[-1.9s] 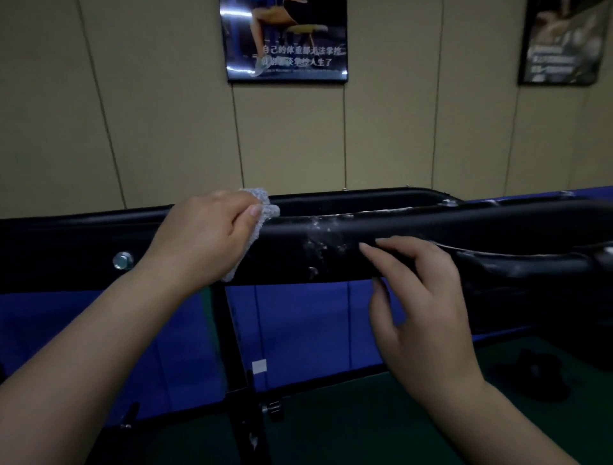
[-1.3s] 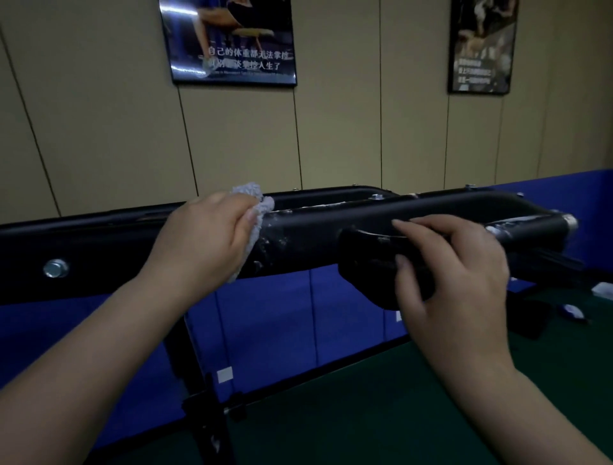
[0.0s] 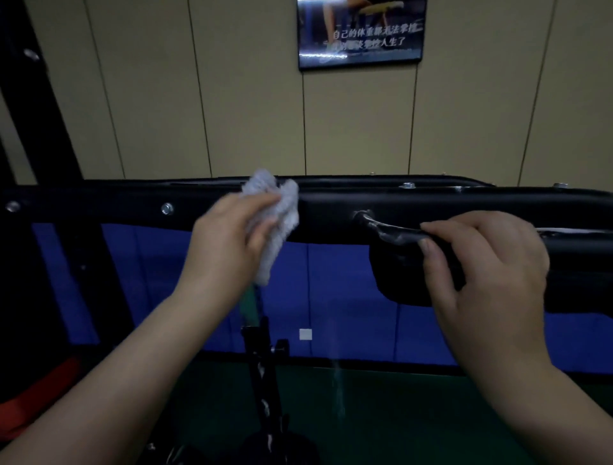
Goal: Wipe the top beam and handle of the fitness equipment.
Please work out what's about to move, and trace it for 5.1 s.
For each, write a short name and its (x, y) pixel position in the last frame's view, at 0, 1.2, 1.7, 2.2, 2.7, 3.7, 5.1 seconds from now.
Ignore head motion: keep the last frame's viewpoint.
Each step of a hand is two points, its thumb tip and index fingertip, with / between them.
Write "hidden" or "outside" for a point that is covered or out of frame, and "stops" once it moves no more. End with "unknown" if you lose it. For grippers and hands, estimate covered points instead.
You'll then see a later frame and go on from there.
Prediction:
light grey cleaning cloth: (273, 217) (339, 202) (305, 151) (359, 204) (315, 226) (370, 251) (509, 243)
left hand: (269, 216)/(274, 192) (342, 189)/(328, 173) (315, 134)/(318, 135) (386, 195)/(409, 183) (315, 221)/(335, 196) (378, 201)/(391, 207) (536, 205)/(519, 193)
right hand: (432, 238)/(433, 226) (431, 239)/(430, 224) (431, 238)/(431, 224) (433, 236)/(430, 224) (433, 238)/(430, 223) (441, 250)/(436, 224) outside

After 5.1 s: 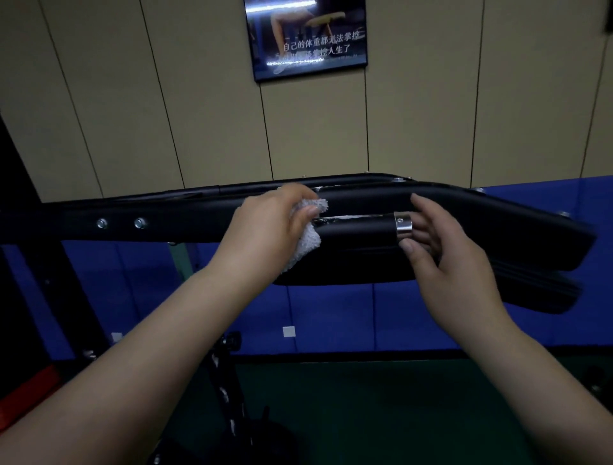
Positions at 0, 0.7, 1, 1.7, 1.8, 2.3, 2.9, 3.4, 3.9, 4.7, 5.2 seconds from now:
light grey cleaning cloth: (307, 230) (357, 239) (273, 252) (287, 246) (251, 244) (328, 249) (283, 248) (234, 244) (262, 242) (275, 363) (332, 390)
left hand: (315, 201)/(318, 193) (374, 239)/(385, 212) (306, 234)/(319, 215) (302, 213)/(307, 207) (268, 206)/(271, 210) (337, 222)/(339, 214) (283, 210)/(293, 213) (235, 207)/(254, 213) (270, 232)/(267, 214) (285, 325)/(279, 307) (309, 376)/(307, 371)
right hand: (403, 243)/(409, 192) (417, 231)/(405, 201) (410, 226)/(399, 202) (403, 227)/(393, 214) (403, 227)/(392, 214) (403, 227)/(391, 215) (379, 208)/(380, 216) (379, 209)/(377, 214) (378, 211)/(376, 215) (341, 330)/(332, 334) (328, 374)/(327, 351)

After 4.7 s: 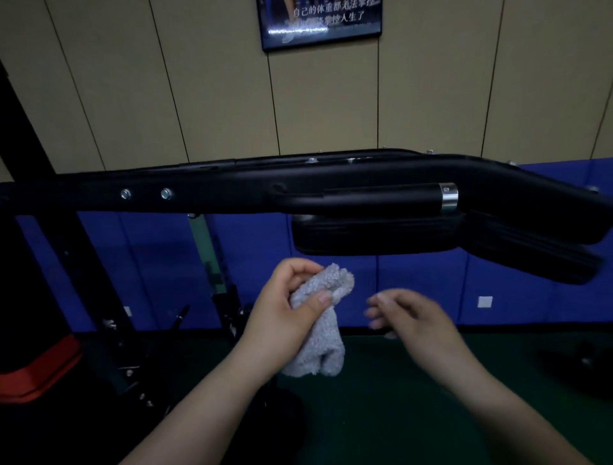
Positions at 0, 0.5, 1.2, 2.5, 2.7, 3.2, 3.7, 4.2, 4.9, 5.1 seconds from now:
light grey cleaning cloth: (321, 324) (366, 352) (329, 386) (347, 365) (341, 356) (328, 323) (281, 231) (290, 237) (275, 234) (288, 220)
left hand: (328, 290)/(323, 273) (344, 339)/(339, 336) (329, 327)/(326, 323) (329, 310)/(347, 322) (337, 322)/(334, 318) (326, 302)/(327, 296) (277, 238)/(273, 218) (274, 249)/(274, 223) (264, 248)/(268, 220) (279, 240)/(285, 198)
right hand: (380, 295)/(370, 300) (365, 337)/(361, 317) (364, 350)/(376, 309) (343, 339)/(354, 303) (355, 324)/(363, 297) (321, 317)/(323, 295) (337, 273)/(338, 248) (342, 257)/(341, 227) (346, 258)/(344, 226) (344, 259)/(341, 232)

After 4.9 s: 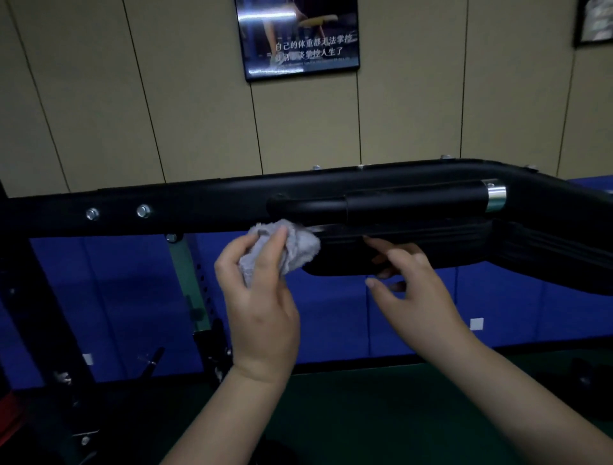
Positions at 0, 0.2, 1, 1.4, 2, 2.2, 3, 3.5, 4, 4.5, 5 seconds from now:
light grey cleaning cloth: (283, 249) (299, 231) (358, 175) (516, 213) (564, 164) (453, 204) (460, 170) (351, 160) (405, 137) (504, 112) (526, 136)
left hand: (269, 267)/(274, 231) (287, 256)/(297, 203) (367, 196)/(393, 160) (591, 228)/(591, 205) (508, 214)/(512, 183) (462, 186)/(444, 176) (444, 172)/(417, 180) (436, 174)/(407, 196) (438, 175)/(409, 199) (514, 168)/(471, 186) (469, 171)/(445, 131)
right hand: (366, 276)/(365, 237) (365, 276)/(363, 244) (442, 257)/(447, 234) (570, 221)/(521, 216) (562, 176)/(573, 123) (428, 227)/(417, 209) (463, 180)/(440, 170) (348, 169)/(335, 169) (403, 138)/(395, 149) (490, 115)/(489, 129) (515, 134)/(499, 148)

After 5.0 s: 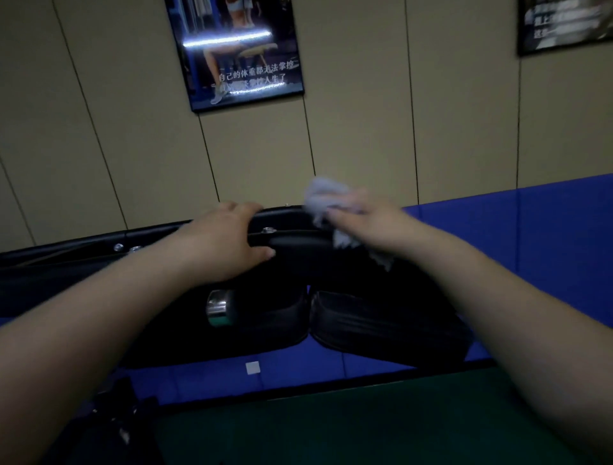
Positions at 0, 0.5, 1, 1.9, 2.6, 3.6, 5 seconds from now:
light grey cleaning cloth: (335, 209) (381, 232) (388, 235) (438, 307) (445, 311) (258, 213) (263, 289)
left hand: (278, 250)/(268, 202) (295, 265)/(314, 217) (297, 264)/(322, 221) (293, 266)/(320, 223) (297, 265)/(320, 221) (188, 251)/(191, 228) (147, 263)/(173, 281)
right hand: (320, 209)/(314, 221) (391, 242)/(368, 233) (399, 261)/(378, 232) (449, 312)/(432, 308) (455, 312)/(443, 315) (259, 221)/(248, 211) (243, 319)/(239, 310)

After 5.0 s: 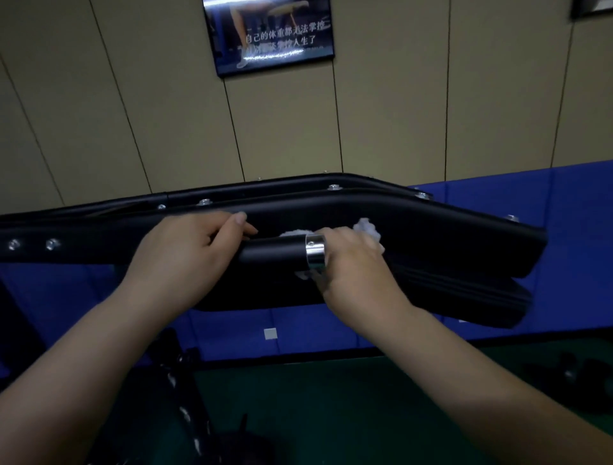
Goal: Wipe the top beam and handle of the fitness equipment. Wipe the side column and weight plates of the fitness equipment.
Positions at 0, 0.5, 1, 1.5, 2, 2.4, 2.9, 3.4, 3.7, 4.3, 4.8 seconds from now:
light grey cleaning cloth: (335, 242) (259, 277) (208, 318) (180, 254) (214, 229) (250, 217) (198, 241) (204, 255) (138, 363) (56, 386) (97, 387)
left hand: (239, 207)/(256, 228) (158, 262)/(179, 245) (139, 268)/(162, 237) (141, 257)/(160, 236) (148, 267)/(161, 237) (138, 258)/(148, 230) (134, 259)/(144, 249) (126, 284)/(143, 241) (80, 378)/(107, 338) (57, 406)/(58, 373) (102, 391)/(91, 368)
right hand: (316, 269)/(312, 260) (221, 277)/(234, 296) (233, 334)/(185, 316) (205, 276)/(165, 237) (175, 243)/(227, 230) (125, 244)/(160, 228) (142, 220)/(171, 226) (154, 249)/(182, 225) (95, 376)/(106, 331) (54, 388)/(54, 364) (138, 371)/(133, 355)

